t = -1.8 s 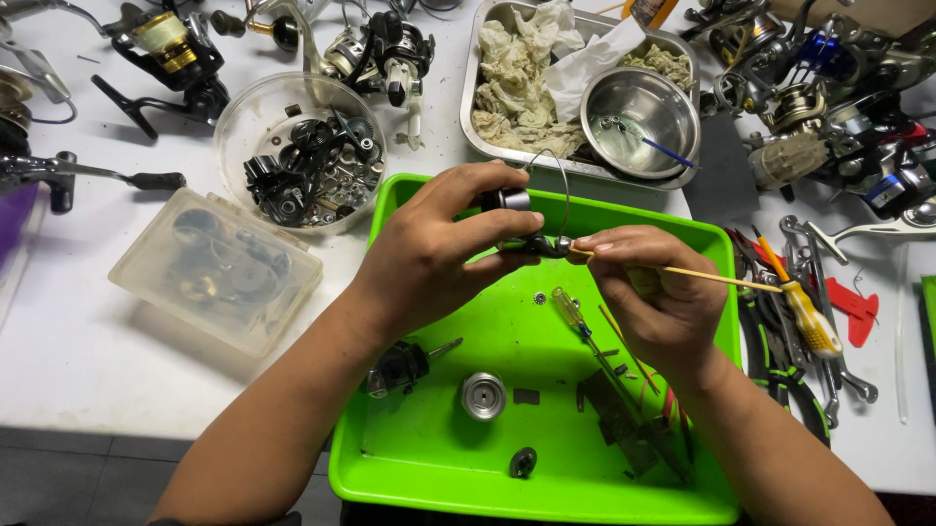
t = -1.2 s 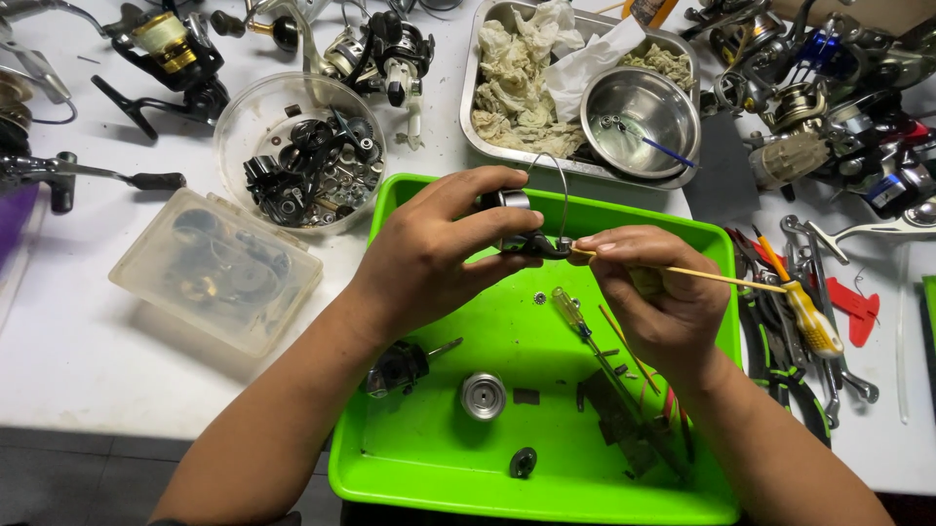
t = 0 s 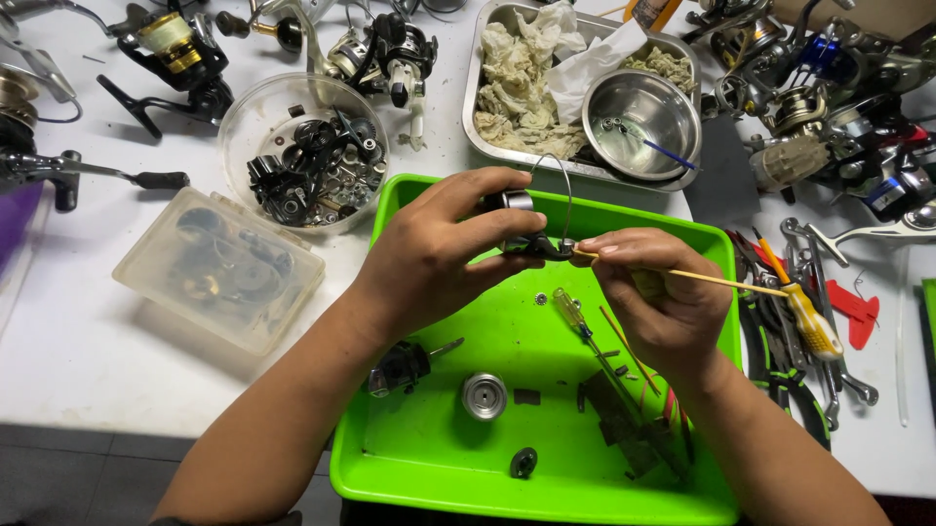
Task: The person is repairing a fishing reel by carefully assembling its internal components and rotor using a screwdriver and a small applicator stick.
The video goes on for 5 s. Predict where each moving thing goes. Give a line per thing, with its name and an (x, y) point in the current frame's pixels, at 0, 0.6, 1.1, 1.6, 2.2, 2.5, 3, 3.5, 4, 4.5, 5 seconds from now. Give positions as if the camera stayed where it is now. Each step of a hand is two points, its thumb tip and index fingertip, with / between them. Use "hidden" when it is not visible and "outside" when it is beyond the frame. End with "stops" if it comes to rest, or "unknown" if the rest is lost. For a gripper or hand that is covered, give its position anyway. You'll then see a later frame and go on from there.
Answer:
black and silver reel rotor with bail wire: (518, 225) (516, 227) (515, 231) (515, 231) (515, 226) (515, 226) (518, 226) (508, 216) (486, 207) stops
thin wooden applicator stick: (680, 273) (678, 271) (679, 271) (680, 272) (679, 272) (678, 271) (682, 256) (601, 278) stops
yellow screwdriver with orange shaft: (799, 300) (799, 300) (799, 300) (799, 300) (799, 300) (799, 300) (799, 300) (799, 300) (799, 300) (791, 293) (848, 302)
left hand: (531, 254)/(534, 221) (530, 253)/(533, 217) (530, 262)/(533, 220) (534, 267)/(536, 226) (527, 257)/(533, 223) (528, 256)/(533, 222) (531, 258)/(534, 217) (529, 246)/(511, 200) (511, 233)/(492, 124) (508, 230)/(500, 189) (517, 228)/(501, 202)
right hand: (599, 264)/(603, 261) (597, 264)/(602, 260) (597, 265)/(604, 259) (600, 265)/(606, 260) (597, 265)/(604, 259) (593, 266)/(602, 261) (606, 258)/(612, 251) (644, 305)/(642, 255) (868, 308)/outside (783, 310)/(808, 284) (851, 320)/(840, 302)

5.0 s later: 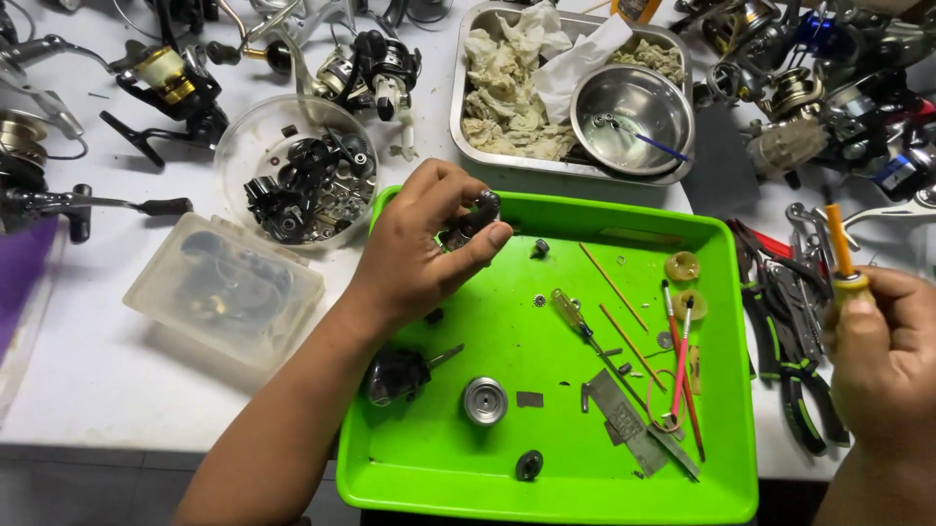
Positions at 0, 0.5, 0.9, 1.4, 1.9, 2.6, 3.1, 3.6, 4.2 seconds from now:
black and silver reel rotor with bail wire: (469, 219) (485, 223) (483, 224) (487, 224) (486, 224) (485, 221) (485, 218) (488, 225) (487, 228)
yellow screwdriver with orange shaft: (850, 285) (615, 291) (609, 294) (609, 294) (610, 297) (610, 301) (611, 303) (609, 291) (601, 290)
left hand: (501, 232)/(486, 207) (511, 240)/(494, 217) (508, 237)/(493, 217) (508, 239)/(494, 216) (508, 239)/(496, 214) (508, 236)/(500, 213) (508, 228)/(500, 216) (508, 237)/(496, 223) (503, 243)/(483, 235)
right hand: (857, 302)/(846, 284) (618, 313)/(613, 277) (614, 313)/(608, 279) (611, 312)/(600, 284) (622, 309)/(598, 296) (619, 312)/(597, 298) (615, 314)/(604, 291) (600, 301)/(611, 278) (610, 299)/(591, 266)

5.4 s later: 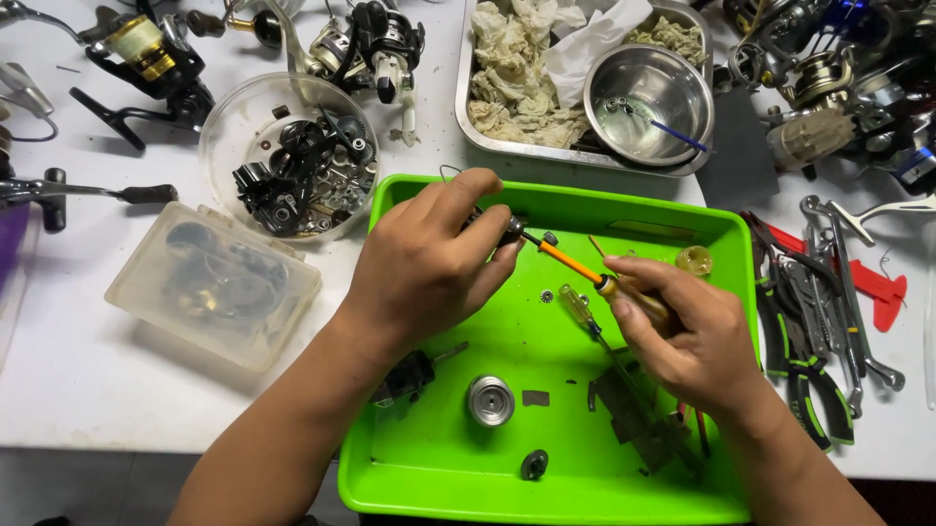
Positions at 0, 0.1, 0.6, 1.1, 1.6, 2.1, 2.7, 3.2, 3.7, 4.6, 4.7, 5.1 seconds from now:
right hand: (617, 307)/(611, 268) (607, 310)/(621, 268) (626, 306)/(611, 249) (620, 303)/(612, 264) (604, 318)/(606, 269) (630, 298)/(605, 270) (620, 308)/(599, 264) (618, 307)/(621, 250) (607, 318)/(615, 257) (619, 306)/(608, 255) (612, 315)/(616, 253) (604, 324)/(624, 236)

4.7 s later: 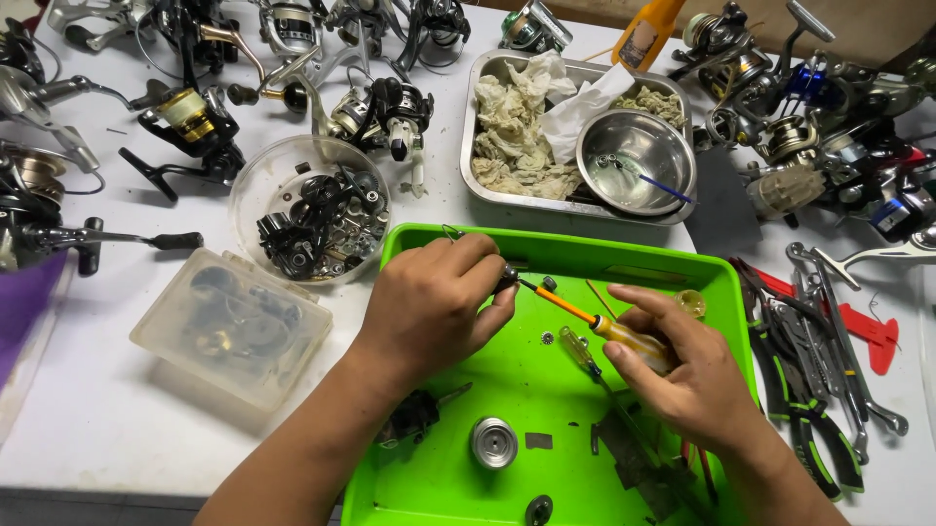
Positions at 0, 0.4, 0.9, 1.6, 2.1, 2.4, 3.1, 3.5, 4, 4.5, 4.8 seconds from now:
yellow screwdriver with orange shaft: (610, 330) (607, 336) (605, 331) (609, 334) (610, 335) (609, 336) (624, 331) (619, 415) (632, 427) stops
right hand: (611, 354)/(611, 294) (604, 363)/(619, 277) (613, 348)/(606, 291) (613, 346)/(600, 295) (603, 359)/(594, 306) (595, 352)/(587, 321) (606, 347)/(602, 316) (615, 432)/(607, 406) (558, 338)/(560, 319) (523, 289)/(518, 282) (522, 301)/(522, 297)

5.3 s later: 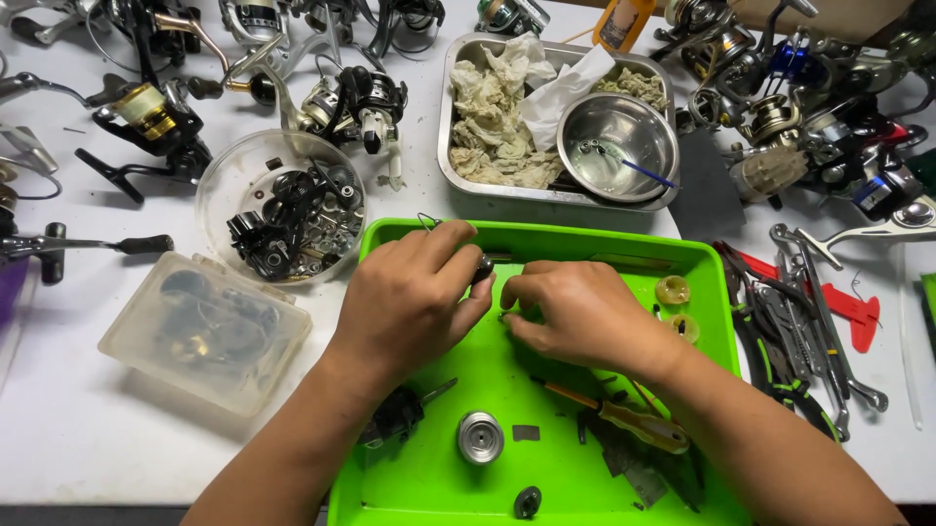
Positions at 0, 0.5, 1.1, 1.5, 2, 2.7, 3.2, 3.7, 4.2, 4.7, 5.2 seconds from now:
black and silver reel rotor with bail wire: (477, 266) (495, 272) (504, 284) (497, 295) (495, 302) (492, 303) (479, 285) (457, 253) (458, 257) (458, 256) (477, 279)
left hand: (477, 277)/(466, 267) (510, 305)/(526, 278) (507, 307)/(542, 266) (510, 303)/(504, 263) (518, 299)/(510, 282) (517, 296)/(512, 276) (505, 282)/(503, 261) (480, 256)/(470, 237) (485, 258)/(468, 240) (483, 257)/(466, 237) (500, 281)/(500, 259)
right hand: (511, 321)/(518, 307) (542, 262)/(528, 214) (532, 277)/(525, 240) (523, 287)/(516, 256) (522, 282)/(515, 276) (522, 280)/(519, 271) (518, 273)/(512, 244) (515, 283)/(500, 272) (525, 292)/(517, 287) (523, 292)/(509, 283) (521, 276)/(521, 246)

